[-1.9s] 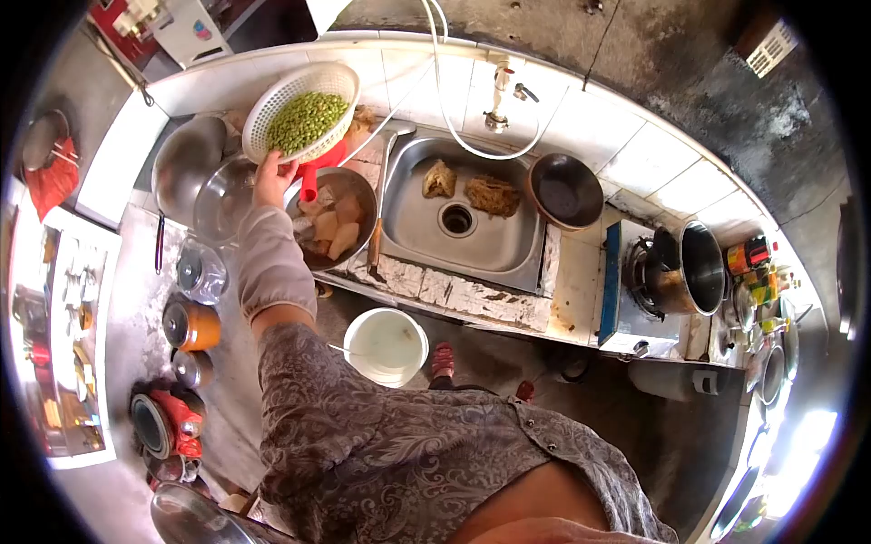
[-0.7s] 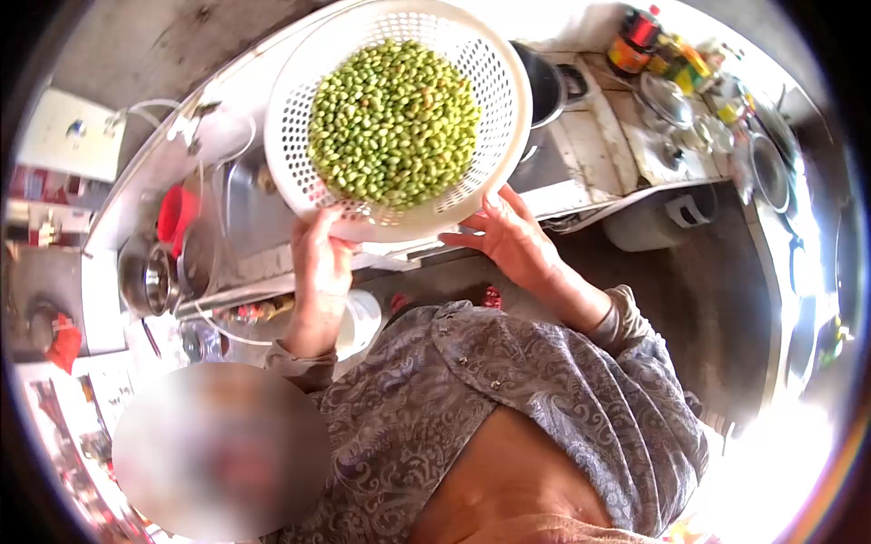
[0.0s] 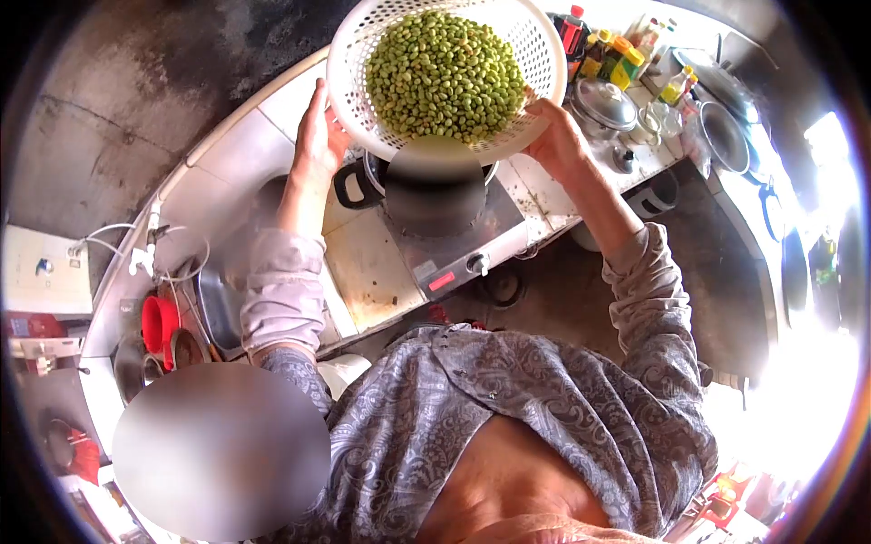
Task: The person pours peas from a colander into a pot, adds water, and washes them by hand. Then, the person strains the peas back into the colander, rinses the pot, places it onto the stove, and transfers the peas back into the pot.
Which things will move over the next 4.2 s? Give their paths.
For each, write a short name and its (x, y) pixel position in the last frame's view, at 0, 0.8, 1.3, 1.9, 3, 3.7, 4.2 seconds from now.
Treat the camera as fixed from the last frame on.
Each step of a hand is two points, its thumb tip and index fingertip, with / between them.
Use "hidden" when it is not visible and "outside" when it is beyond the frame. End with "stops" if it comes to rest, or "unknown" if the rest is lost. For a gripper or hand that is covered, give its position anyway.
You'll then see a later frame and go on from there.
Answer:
white plastic colander: (446, 75) (407, 60) (404, 67) (412, 69) (402, 68) (394, 60) (412, 61)
green peas: (444, 78) (397, 75) (403, 97) (415, 114) (435, 170) stops
left hand: (321, 82)/(344, 79) (328, 88)/(325, 80) (327, 102)/(324, 94) (327, 107)/(329, 93) (312, 116)/(330, 90) (384, 124)/(388, 120) (410, 166)/(419, 154)
right hand: (533, 101)/(516, 93) (481, 56)/(480, 59) (481, 60)/(478, 63) (489, 64)/(485, 67) (495, 69)/(494, 41) (491, 55)/(491, 31) (515, 54)/(522, 31)

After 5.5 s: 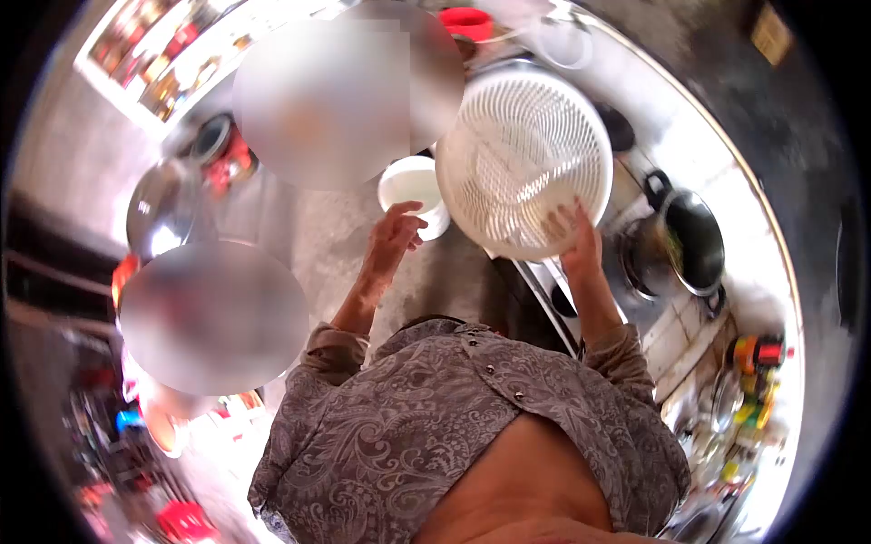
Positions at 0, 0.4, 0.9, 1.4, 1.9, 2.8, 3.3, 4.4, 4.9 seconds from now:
white plastic colander: (524, 165) (358, 228) (272, 200) (321, 146) (454, 81) (518, 103) (485, 73) (536, 130) (484, 145)
dark round bowl: (615, 129) (615, 129) (615, 129) (615, 129) (615, 129) (615, 129) (592, 140) outside outside
left hand: (417, 221)/(420, 208) (268, 275)/(286, 270) (237, 239)/(248, 236) (274, 161)/(283, 159) (411, 82)/(417, 90) (472, 99)/(482, 104) (437, 94)/(444, 89) (508, 175)/(503, 166) (466, 198)/(459, 185)
right hand: (580, 205)/(570, 196) (401, 234)/(400, 228) (313, 182)/(317, 185) (362, 150)/(366, 154) (498, 183)/(497, 180) (601, 164)/(601, 170) (591, 167)/(586, 172) outside outside

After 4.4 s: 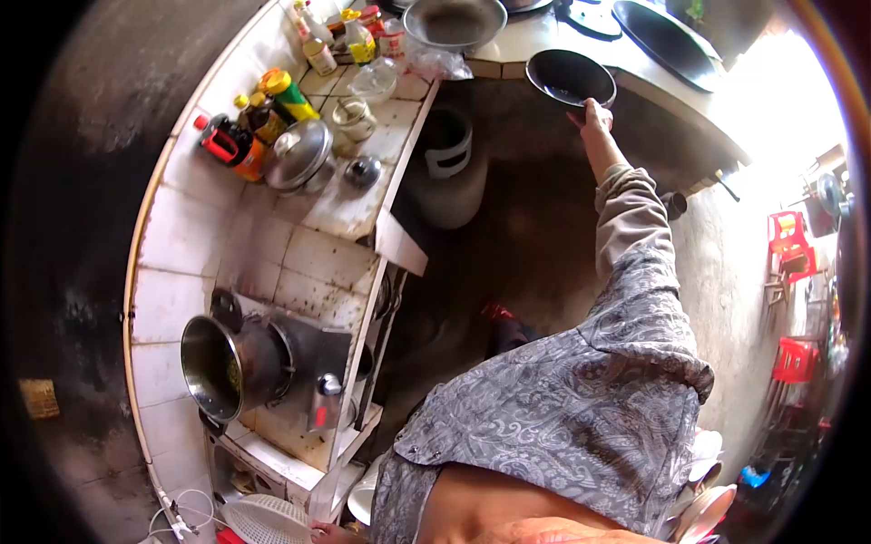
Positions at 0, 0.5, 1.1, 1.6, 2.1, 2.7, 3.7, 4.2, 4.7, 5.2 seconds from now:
white plastic colander: (268, 522) outside (313, 479) (321, 447) (254, 509) (241, 496) (226, 433) stops
steel pot with black handles: (231, 364) (231, 364) (231, 364) (231, 364) (231, 364) (231, 364) (225, 360) (225, 352) (196, 442) (256, 509)
green peas: (233, 370) (233, 370) (233, 370) (233, 370) (233, 370) (233, 370) (233, 370) (239, 367) (209, 451) (269, 514)
dark round bowl: (570, 79) (562, 42) stops
left hand: (311, 521)/(310, 530) (349, 542)/outside (356, 528)/(352, 515) (331, 511)/(324, 497) (278, 538)/(280, 535) (256, 513)/(257, 509) (236, 465)/(234, 465) (197, 426)/(195, 421) (196, 487)/(197, 471) outside/(241, 542)
right hand: (584, 99)/(586, 104) (568, 63)/(570, 58) (486, 212)/(484, 216) (349, 352)/(344, 343) (297, 291)/(298, 294) (238, 275)/(243, 268) (206, 303)/(207, 297) (210, 290)/(213, 297) (161, 367)/(168, 370) (231, 490)/(231, 488)

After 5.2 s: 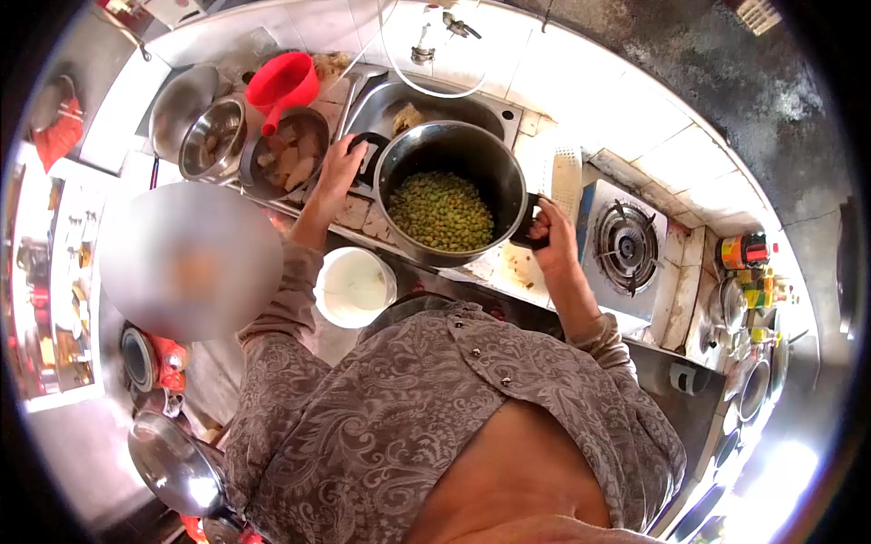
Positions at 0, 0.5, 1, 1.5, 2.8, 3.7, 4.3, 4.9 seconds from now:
steel pot with black handles: (449, 190) (428, 174) (436, 150) (439, 150) (435, 154) (434, 156) stops
green peas: (440, 211) (423, 190) (433, 162) (437, 162) (431, 164) stops
left hand: (366, 143)/(365, 138) (397, 55)/(395, 21) (479, 23)/(469, 18) (468, 20)/(458, 16) (466, 16)/(459, 19) (467, 16)/(459, 17) (471, 14)/(460, 17) (484, 13)/outside
right hand: (544, 201)/(540, 195) (516, 190)/(514, 189) (505, 179)/(505, 181) (504, 185)/(506, 182) (504, 178)/(504, 176) (504, 178)/(504, 176) (505, 179)/(505, 177) (507, 186)/(506, 184)

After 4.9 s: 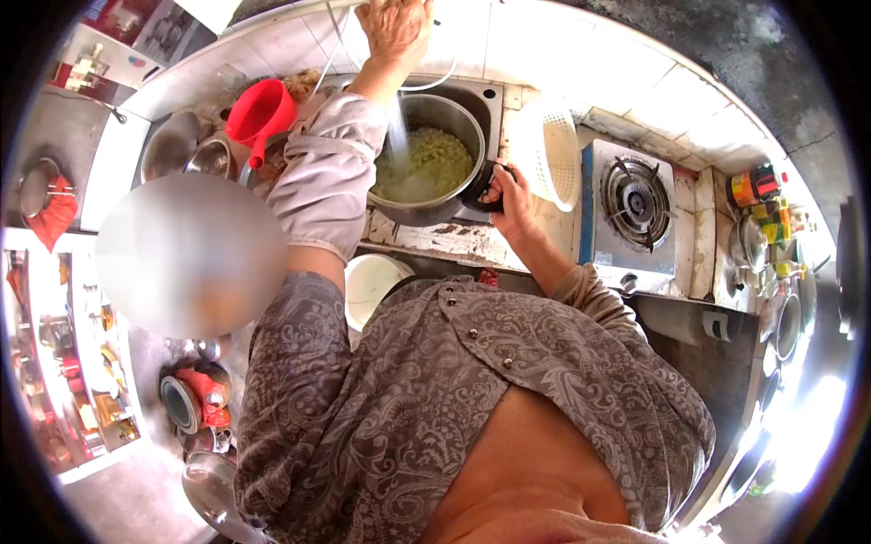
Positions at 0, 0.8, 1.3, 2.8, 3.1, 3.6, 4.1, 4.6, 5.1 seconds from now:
steel pot with black handles: (422, 158) (438, 174) (449, 185) (451, 187) stops
green peas: (422, 165) (450, 175) (458, 203) (465, 197) (466, 206) (468, 183) (470, 199) (472, 197) (467, 202)
left hand: outside (434, 225)/(440, 228) (453, 199)/(454, 186) (445, 219)/(435, 218) (495, 202)/(501, 209) (480, 253)/(489, 245) (450, 217)/(443, 204) (485, 195)/(482, 198) (478, 208)/(488, 201)
right hand: (499, 166)/(498, 165) (524, 197)/(522, 192) (536, 211)/(534, 205) (537, 210)/(535, 205) (537, 210)/(535, 206) stops

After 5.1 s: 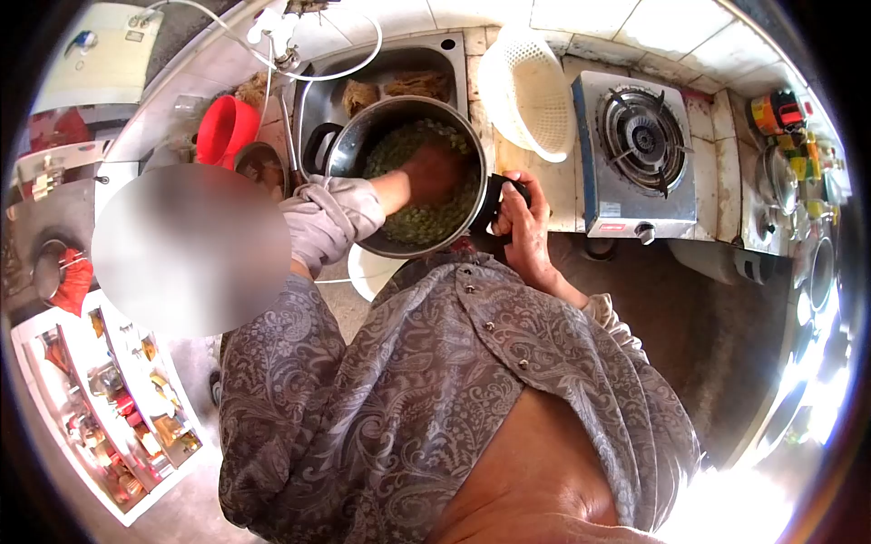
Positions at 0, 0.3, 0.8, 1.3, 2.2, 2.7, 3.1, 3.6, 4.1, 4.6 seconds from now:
white plastic colander: (527, 95) (527, 95) (527, 95) (528, 93) (364, 110) stops
steel pot with black handles: (406, 177) (415, 180) (432, 187) (441, 188) (435, 191) (435, 191) (407, 187) (337, 193) (324, 193) (306, 175)
green peas: (419, 190) (432, 185) (442, 213) (446, 194) (436, 198) (433, 198) (408, 194) (338, 203) (333, 161) (367, 101)
left hand: (451, 181)/(462, 169) (430, 215)/(441, 202) (459, 206)/(458, 197) (505, 71)/(496, 70) (319, 141)/(322, 141) (312, 162)/(340, 160) (304, 194)/(316, 189) (234, 223)/(237, 207) (216, 186)/(218, 176) (215, 95)/(220, 96)
right hand: (511, 185)/(510, 180) (522, 196)/(520, 190) (540, 196)/(538, 190) (543, 198)/(541, 192) (541, 194)/(539, 187) (541, 195)/(535, 187) (516, 144)/(507, 141) (419, 127)/(413, 131) (387, 142)/(395, 141) (377, 161)/(379, 167)

